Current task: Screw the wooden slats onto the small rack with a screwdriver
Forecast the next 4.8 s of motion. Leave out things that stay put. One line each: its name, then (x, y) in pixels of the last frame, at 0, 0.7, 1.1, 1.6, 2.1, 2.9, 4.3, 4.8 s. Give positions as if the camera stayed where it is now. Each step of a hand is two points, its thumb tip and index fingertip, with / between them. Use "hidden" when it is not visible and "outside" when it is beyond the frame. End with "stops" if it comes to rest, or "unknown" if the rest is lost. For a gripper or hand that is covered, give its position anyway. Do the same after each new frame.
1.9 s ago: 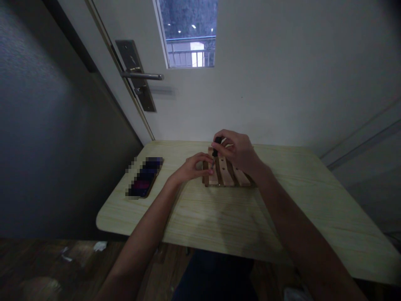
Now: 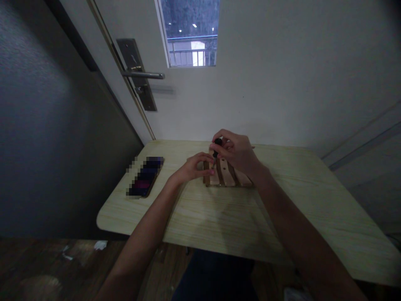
right hand: (210, 146)/(214, 146) (216, 146)/(213, 144) (209, 148)/(216, 146) (213, 144)/(215, 145) (210, 145)/(212, 147) (212, 144)/(213, 146) (213, 145)/(206, 139) (207, 151)/(210, 148)

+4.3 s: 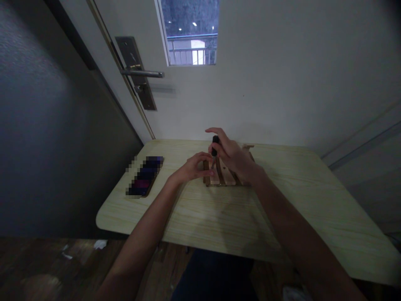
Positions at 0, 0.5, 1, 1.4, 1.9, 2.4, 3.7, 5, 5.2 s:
right hand: (213, 144)/(206, 138) (207, 150)/(210, 147) (214, 142)/(209, 142) (215, 143)/(213, 145) (208, 147)/(212, 149) (218, 142)/(205, 139) (210, 146)/(204, 139) (210, 145)/(207, 143) (216, 142)/(208, 138)

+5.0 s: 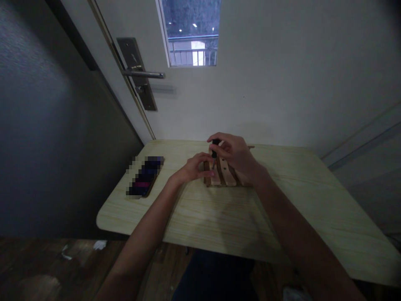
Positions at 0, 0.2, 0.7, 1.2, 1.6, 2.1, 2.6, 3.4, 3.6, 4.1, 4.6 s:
right hand: (210, 146)/(208, 143) (217, 143)/(209, 139) (213, 143)/(210, 144) (211, 147)/(215, 143) (213, 149)/(216, 144) (211, 147)/(209, 144) (209, 148)/(218, 147) (210, 149)/(212, 145) (211, 148)/(217, 143) (216, 147)/(205, 140) (211, 146)/(212, 150)

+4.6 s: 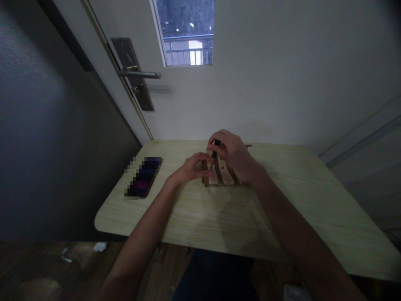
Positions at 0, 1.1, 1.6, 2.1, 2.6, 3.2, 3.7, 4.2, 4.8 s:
left hand: (212, 174)/(212, 163) (211, 176)/(212, 164) (207, 186)/(212, 156) (207, 178)/(210, 159) (208, 179)/(208, 160) (211, 181)/(208, 170) (209, 173)/(207, 173) stops
right hand: (208, 146)/(210, 150) (212, 147)/(204, 145) (217, 146)/(208, 143) (217, 145)/(209, 143) (217, 145)/(209, 142) (218, 145)/(210, 142) (220, 145)/(211, 142) (210, 149)/(213, 146) (218, 145)/(211, 144)

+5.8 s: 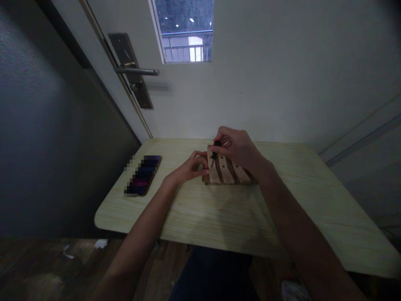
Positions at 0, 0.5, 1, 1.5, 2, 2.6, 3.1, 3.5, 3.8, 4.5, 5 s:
right hand: (209, 148)/(216, 146) (215, 144)/(205, 142) (209, 144)/(208, 148) (210, 144)/(211, 143) (215, 146)/(203, 141) (212, 147)/(206, 146) (207, 149)/(213, 148) (217, 147)/(206, 144) (207, 150)/(215, 149) stops

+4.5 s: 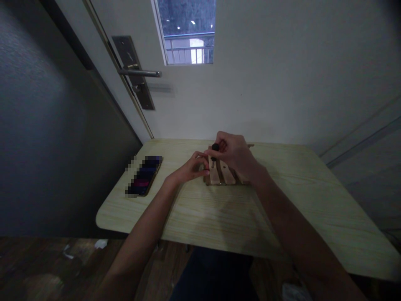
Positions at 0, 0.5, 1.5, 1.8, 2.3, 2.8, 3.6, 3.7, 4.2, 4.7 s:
right hand: (205, 151)/(217, 151) (208, 152)/(215, 151) (211, 151)/(206, 146) (216, 152)/(213, 152) (207, 150)/(210, 147) (216, 150)/(214, 147) (212, 150)/(219, 148) (211, 148)/(223, 148) (214, 152)/(210, 151) (208, 152)/(213, 147)

